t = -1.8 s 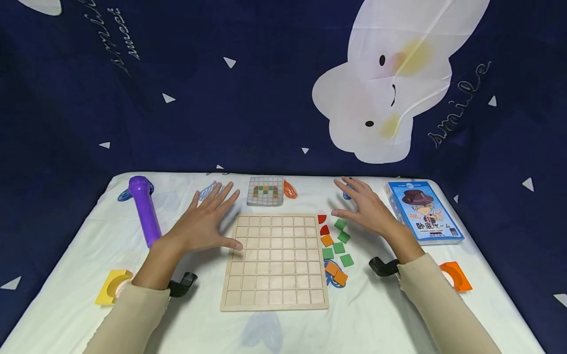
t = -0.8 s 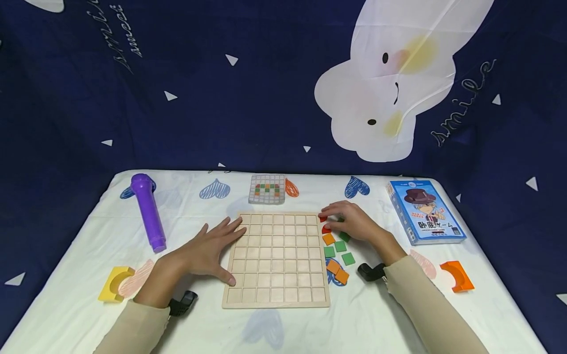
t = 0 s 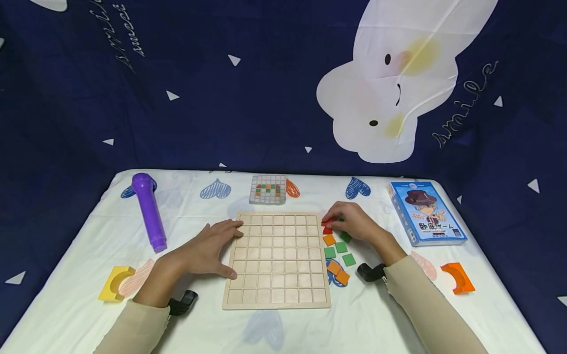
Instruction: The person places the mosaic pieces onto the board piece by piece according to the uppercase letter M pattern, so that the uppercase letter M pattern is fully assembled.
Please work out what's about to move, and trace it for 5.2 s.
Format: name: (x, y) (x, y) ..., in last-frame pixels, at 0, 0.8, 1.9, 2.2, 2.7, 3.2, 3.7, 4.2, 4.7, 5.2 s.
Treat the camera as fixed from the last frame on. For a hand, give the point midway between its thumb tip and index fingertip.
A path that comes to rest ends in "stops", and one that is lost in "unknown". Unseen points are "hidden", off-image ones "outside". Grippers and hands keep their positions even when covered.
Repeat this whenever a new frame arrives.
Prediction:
red quarter-circle mosaic tile: (325, 222) (323, 214) (284, 232) (269, 238) (256, 242) stops
right hand: (318, 225) (316, 217) (276, 233) (261, 241) (251, 245) (248, 246) (247, 247) (247, 246) (250, 241) (277, 234)

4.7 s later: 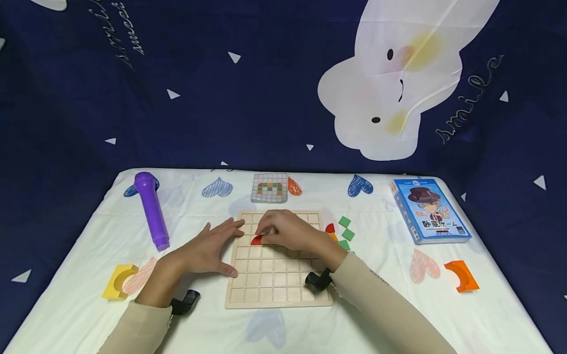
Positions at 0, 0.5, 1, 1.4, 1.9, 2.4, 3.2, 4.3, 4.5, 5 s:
green square mosaic tile: (345, 222) (345, 222) (345, 222) (345, 222) (345, 222) (345, 225) (348, 225) (321, 231) (307, 235) (278, 237)
right hand: (252, 240) (279, 232) (320, 219) (337, 214) (340, 223) (338, 227) (339, 227) (314, 233) (301, 237) (271, 240)

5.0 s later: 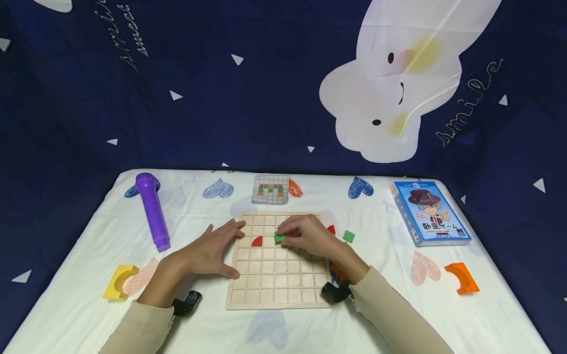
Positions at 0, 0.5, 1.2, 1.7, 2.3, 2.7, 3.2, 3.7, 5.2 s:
green square mosaic tile: (279, 238) (270, 241) stops
right hand: (272, 241) (263, 245) (261, 246) (262, 246) (262, 246) (263, 244) (296, 241) (328, 241) (324, 247)

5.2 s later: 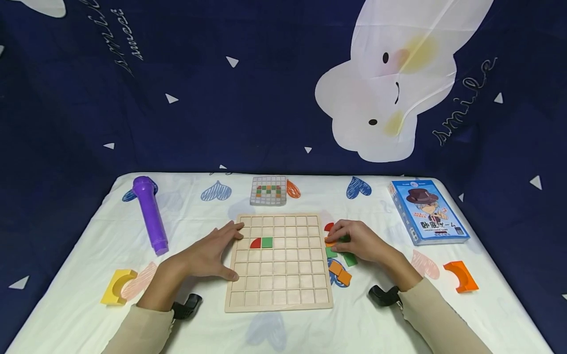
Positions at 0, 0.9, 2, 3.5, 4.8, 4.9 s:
orange square mosaic tile: (330, 244) (323, 236) (282, 242) stops
right hand: (322, 247) (315, 238) (274, 245) (272, 248) (307, 222) (312, 221)

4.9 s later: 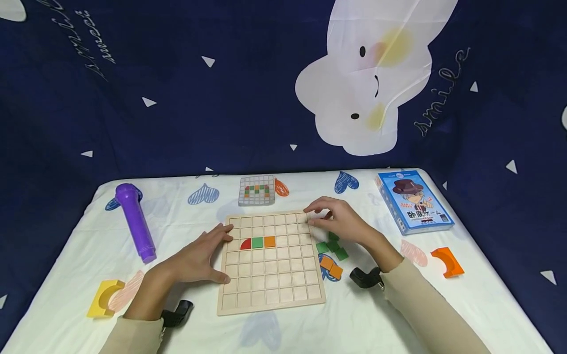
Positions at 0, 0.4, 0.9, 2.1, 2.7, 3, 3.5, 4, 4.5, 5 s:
green square mosaic tile: (333, 237) (333, 237) (333, 237) (329, 226) (300, 231) (287, 237) (284, 240) stops
right hand: (301, 218) (320, 220) (328, 236) (323, 229) (295, 234) (282, 240) (278, 244) stops

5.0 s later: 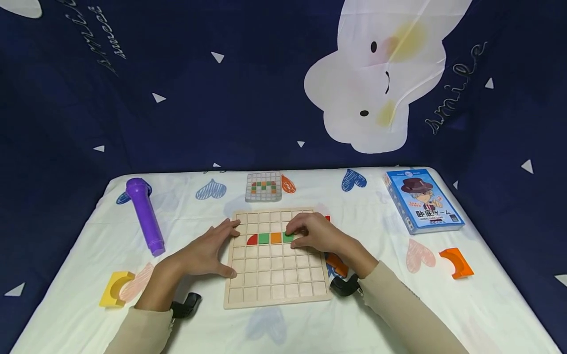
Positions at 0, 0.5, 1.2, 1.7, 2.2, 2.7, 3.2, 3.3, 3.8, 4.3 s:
red quarter-circle mosaic tile: (328, 218) (328, 218) (328, 218) (325, 220) (325, 221) (326, 220) (322, 218) (318, 221) (306, 230) (300, 237)
right hand: (282, 242) (296, 227) (314, 222) (318, 224) (318, 224) (319, 223) (314, 222) (312, 224) (300, 235) (292, 242)

